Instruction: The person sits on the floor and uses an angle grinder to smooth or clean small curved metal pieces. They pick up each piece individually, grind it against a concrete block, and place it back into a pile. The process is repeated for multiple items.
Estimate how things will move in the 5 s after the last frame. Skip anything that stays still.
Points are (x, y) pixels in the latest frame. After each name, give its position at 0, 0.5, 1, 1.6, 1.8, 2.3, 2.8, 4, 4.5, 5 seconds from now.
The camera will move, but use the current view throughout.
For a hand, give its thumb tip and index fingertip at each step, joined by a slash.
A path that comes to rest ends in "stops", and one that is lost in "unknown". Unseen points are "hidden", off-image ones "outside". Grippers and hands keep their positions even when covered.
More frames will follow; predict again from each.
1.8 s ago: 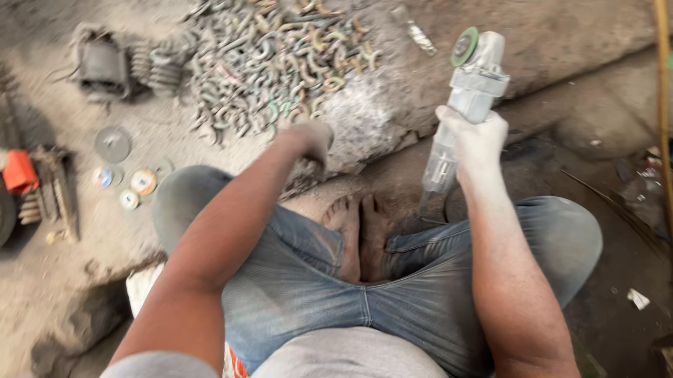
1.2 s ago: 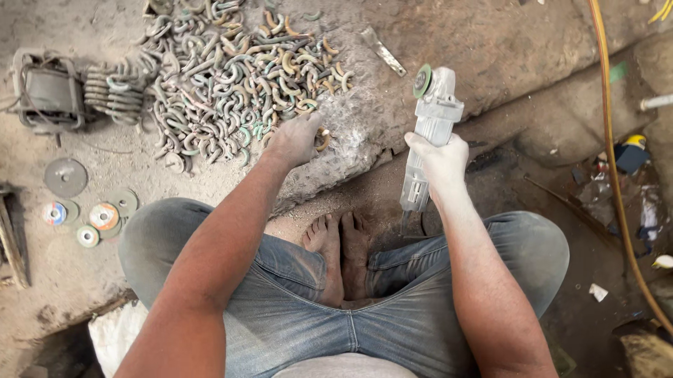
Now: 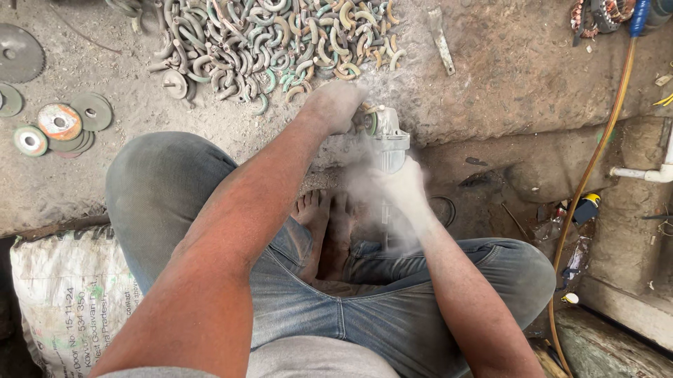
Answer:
grey angle grinder: (389, 163) (388, 165) (416, 150) (440, 142) (438, 143) (436, 140) (435, 147) (394, 150) (394, 151) (444, 132)
curved copper tube piece: hidden hidden hidden hidden hidden (343, 68) (373, 97) (373, 95) (371, 93) hidden
left hand: (345, 121)/(354, 107) (342, 114)/(352, 102) (352, 99)/(346, 94) (369, 119)/(370, 114) (364, 128)/(367, 120) (320, 73)/(331, 77) (357, 102)/(360, 90) (352, 98)/(359, 94) (353, 101)/(358, 98) (411, 95)/(404, 71)
right hand: (372, 171)/(381, 162) (371, 172)/(386, 165) (397, 147)/(403, 145) (421, 139)/(426, 135) (419, 139)/(424, 136) (418, 137)/(425, 132) (419, 139)/(424, 136) (375, 154)/(384, 150) (378, 157)/(395, 152) (426, 128)/(430, 125)

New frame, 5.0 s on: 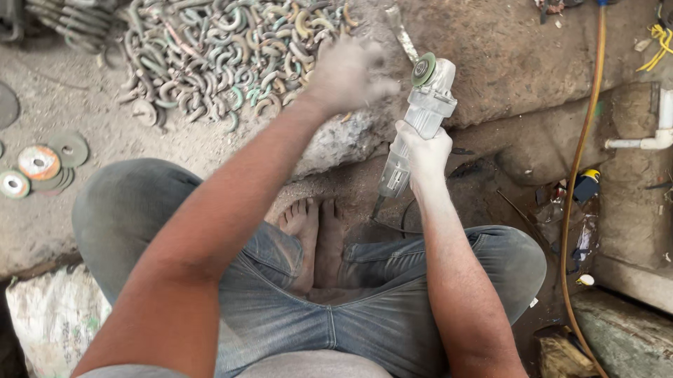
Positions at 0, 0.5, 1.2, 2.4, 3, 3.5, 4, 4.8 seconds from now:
grey angle grinder: (419, 124) (417, 130) (422, 126) (403, 134) (410, 131) (422, 126) (421, 130) (366, 153)
branched metal piece with long stem: hidden hidden hidden (328, 144) (320, 213) (344, 203) (326, 104) (328, 106)
left hand: (379, 92)/(370, 69) (349, 117)/(348, 94) (349, 70)/(340, 59) (317, 101)/(320, 105) (322, 196)/(320, 192) (337, 207)/(335, 201) (318, 113)/(321, 113) (319, 117)/(315, 118)
right hand: (400, 122)/(404, 120) (397, 128)/(403, 127) (403, 123)/(408, 121) (384, 132)/(389, 128) (391, 130)/(396, 126) (402, 125)/(408, 119) (402, 127)/(409, 126) (352, 157)/(356, 151)

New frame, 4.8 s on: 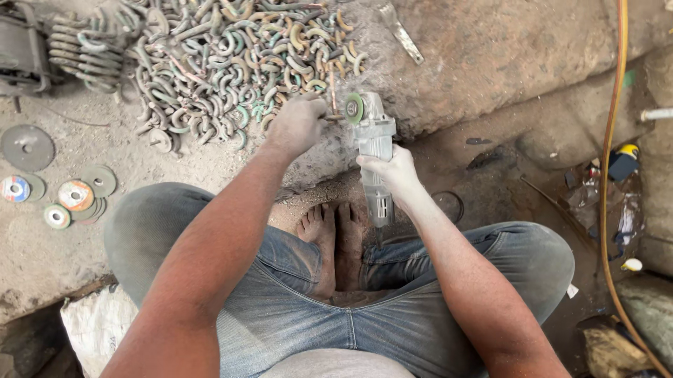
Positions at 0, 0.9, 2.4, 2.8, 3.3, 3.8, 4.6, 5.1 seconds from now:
grey angle grinder: (375, 154) (370, 161) (369, 163) (378, 154) (385, 149) (390, 149) (382, 153) (382, 155)
branched metal piece with long stem: (333, 111) (337, 109) (335, 112) (337, 107) (334, 109) (344, 109) stops
left hand: (326, 123)/(322, 125) (327, 123)/(322, 120) (327, 126)/(323, 125) (333, 114)/(328, 115) (326, 122)/(322, 116) (345, 122)/(340, 118) (331, 118)/(339, 116) (333, 120)/(340, 117)
right hand: (361, 160)/(365, 153) (353, 166)/(358, 160) (353, 168)/(359, 161) (362, 163)/(368, 158) (367, 153)/(372, 147) (373, 153)/(378, 148) (364, 159)/(372, 152) (364, 162)/(372, 155)

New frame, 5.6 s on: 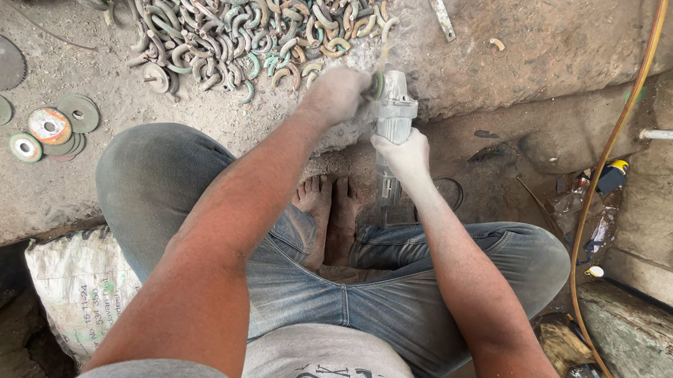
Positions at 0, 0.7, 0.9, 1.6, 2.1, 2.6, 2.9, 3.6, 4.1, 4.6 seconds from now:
grey angle grinder: (393, 133) (417, 125) (431, 117) (433, 115) (430, 115) (429, 116) (436, 114) (428, 119) (407, 132) (405, 134)
branched metal piece with long stem: (374, 80) (355, 11) (355, 11) hidden hidden hidden hidden hidden hidden hidden
hooked metal tube piece: hidden hidden hidden hidden (367, 7) (377, 80) (369, 87) (366, 77) stops
left hand: (359, 100)/(361, 104) (339, 23)/(325, 8) (345, 75)/(344, 70) (354, 15)/outside (354, 24)/(353, 22) (385, 83)/(381, 52) (345, 88)/(342, 94) (338, 71)/(350, 79) (364, 59)/(355, 62) (364, 43)/(354, 48)
right hand: (375, 138)/(385, 133) (397, 125)/(403, 120) (411, 117)/(418, 114) (414, 114)/(420, 111) (413, 114)/(417, 110) (416, 108)/(421, 104) (418, 111)/(422, 107) (410, 116)/(415, 112) (391, 132)/(397, 127) (389, 139)/(396, 131)

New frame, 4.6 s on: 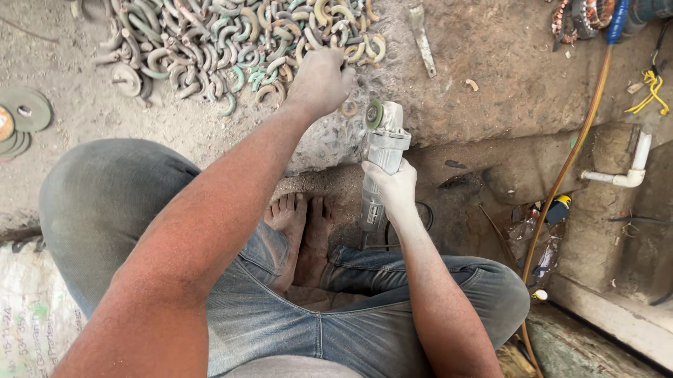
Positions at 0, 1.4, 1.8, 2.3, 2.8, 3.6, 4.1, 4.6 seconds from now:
grey angle grinder: (383, 161) (374, 163) (374, 163) (374, 163) (373, 163) (394, 153) (387, 156) (379, 160)
long brass tube piece: hidden hidden hidden hidden (350, 79) (357, 96) (353, 120) (352, 108)
left hand: (350, 69)/(339, 73) (367, 74)/(356, 75) (359, 73)/(351, 71) (364, 71)/(352, 74) (365, 44)/(349, 47) (324, 92)/(334, 92) (323, 113)/(325, 110) (327, 103)/(333, 99)
right hand: (367, 164)/(374, 157) (357, 169)/(368, 160) (357, 169)/(367, 161) (356, 169)/(367, 162) (358, 168)/(368, 161) (378, 153)/(385, 149) (371, 157)/(378, 152) (364, 162)/(371, 155)

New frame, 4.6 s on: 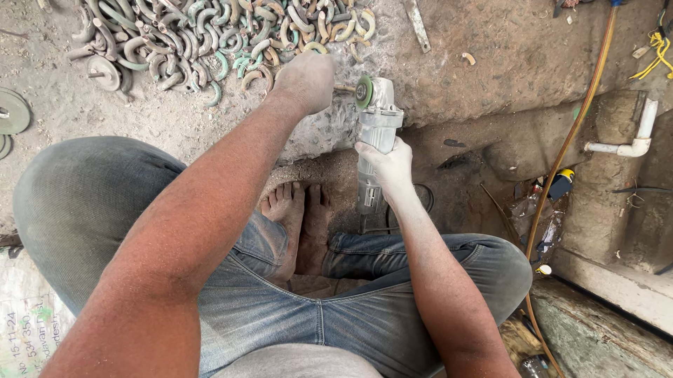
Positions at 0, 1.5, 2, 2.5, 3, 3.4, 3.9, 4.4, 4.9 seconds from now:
grey angle grinder: (375, 142) (370, 145) (371, 144) (370, 146) (378, 140) (390, 133) (404, 131) (404, 131) (552, 132)
long brass tube piece: (344, 89) (346, 92) (353, 94) (348, 93) (338, 68) hidden hidden hidden hidden
left hand: (318, 86)/(324, 80) (324, 89)/(333, 85) (334, 92)/(336, 89) (332, 88)/(335, 86) (303, 73)/(315, 73) (329, 78)/(325, 85) (318, 70)/(322, 73) (328, 87)/(331, 83) outside
right hand: (359, 145)/(366, 137) (351, 149)/(361, 143) (353, 148)/(361, 141) (352, 148)/(359, 142) (363, 142)/(367, 137) (373, 134)/(379, 130) (388, 128)/(391, 126) (386, 129)/(390, 126) (548, 121)/(539, 116)

